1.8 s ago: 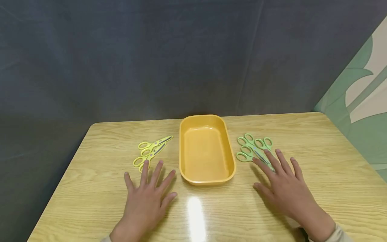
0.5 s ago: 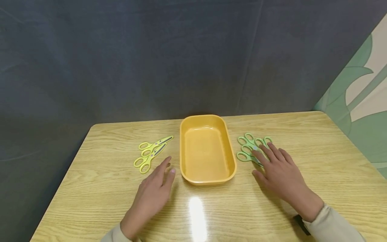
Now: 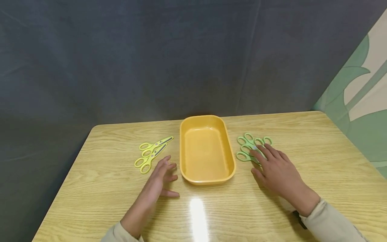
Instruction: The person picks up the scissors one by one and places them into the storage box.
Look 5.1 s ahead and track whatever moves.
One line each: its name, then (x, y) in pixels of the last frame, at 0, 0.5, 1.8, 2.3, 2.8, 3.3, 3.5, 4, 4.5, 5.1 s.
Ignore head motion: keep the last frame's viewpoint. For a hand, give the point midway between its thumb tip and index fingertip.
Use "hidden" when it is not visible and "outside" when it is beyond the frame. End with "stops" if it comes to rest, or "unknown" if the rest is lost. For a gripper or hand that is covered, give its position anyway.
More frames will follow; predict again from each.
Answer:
left hand: (173, 158) (184, 164) (187, 164) unknown

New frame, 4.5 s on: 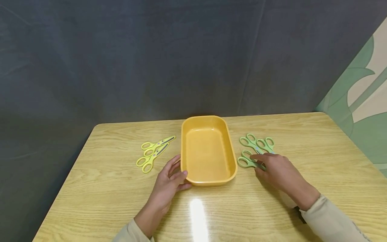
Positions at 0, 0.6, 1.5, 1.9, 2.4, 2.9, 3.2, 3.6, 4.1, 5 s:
green scissors: (255, 163) (255, 163) (254, 159) (252, 158) (252, 157) (251, 157) (253, 153) (251, 150) (246, 149) (233, 150)
right hand: (258, 163) (255, 162) (256, 161) (254, 160) (255, 158) (255, 158) (257, 155) (255, 152) (250, 151) (237, 153)

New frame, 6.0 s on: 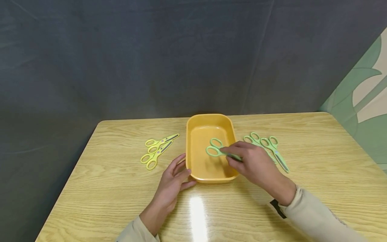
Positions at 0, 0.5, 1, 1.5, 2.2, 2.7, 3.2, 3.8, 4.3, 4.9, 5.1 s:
green scissors: (224, 153) (219, 154) (216, 155) (211, 155) (212, 159) (211, 162) (211, 165) (211, 168) stops
right hand: (228, 155) (222, 156) (219, 158) (215, 159) (216, 161) (215, 164) (213, 167) (212, 171) stops

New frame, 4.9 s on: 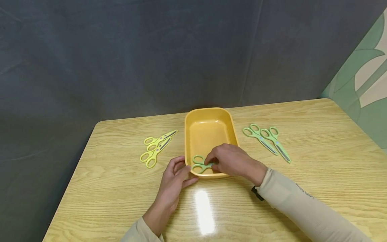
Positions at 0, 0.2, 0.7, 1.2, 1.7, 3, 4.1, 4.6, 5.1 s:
right hand: (213, 167) (213, 166) (216, 157) (236, 149) (244, 146) (264, 143) (259, 140) stops

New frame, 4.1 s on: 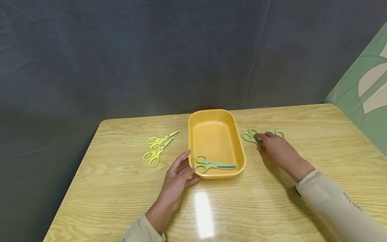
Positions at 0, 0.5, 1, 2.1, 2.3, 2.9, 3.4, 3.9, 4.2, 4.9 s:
green scissors: (258, 141) (258, 144) (258, 144) (257, 144) (257, 144) (257, 144) (255, 138) (255, 136) (254, 136) (250, 135)
right hand: (262, 142) (263, 144) (261, 144) (259, 142) (259, 144) (259, 145) (257, 140) (259, 138) (258, 138) (254, 137)

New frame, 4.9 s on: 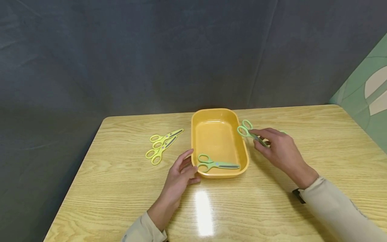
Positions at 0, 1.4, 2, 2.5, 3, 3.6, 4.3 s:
green scissors: (254, 135) (234, 136) (226, 141) (221, 141) (217, 145) (217, 150) (217, 152)
right hand: (258, 137) (238, 139) (230, 144) (225, 145) (221, 149) (220, 151) (220, 154)

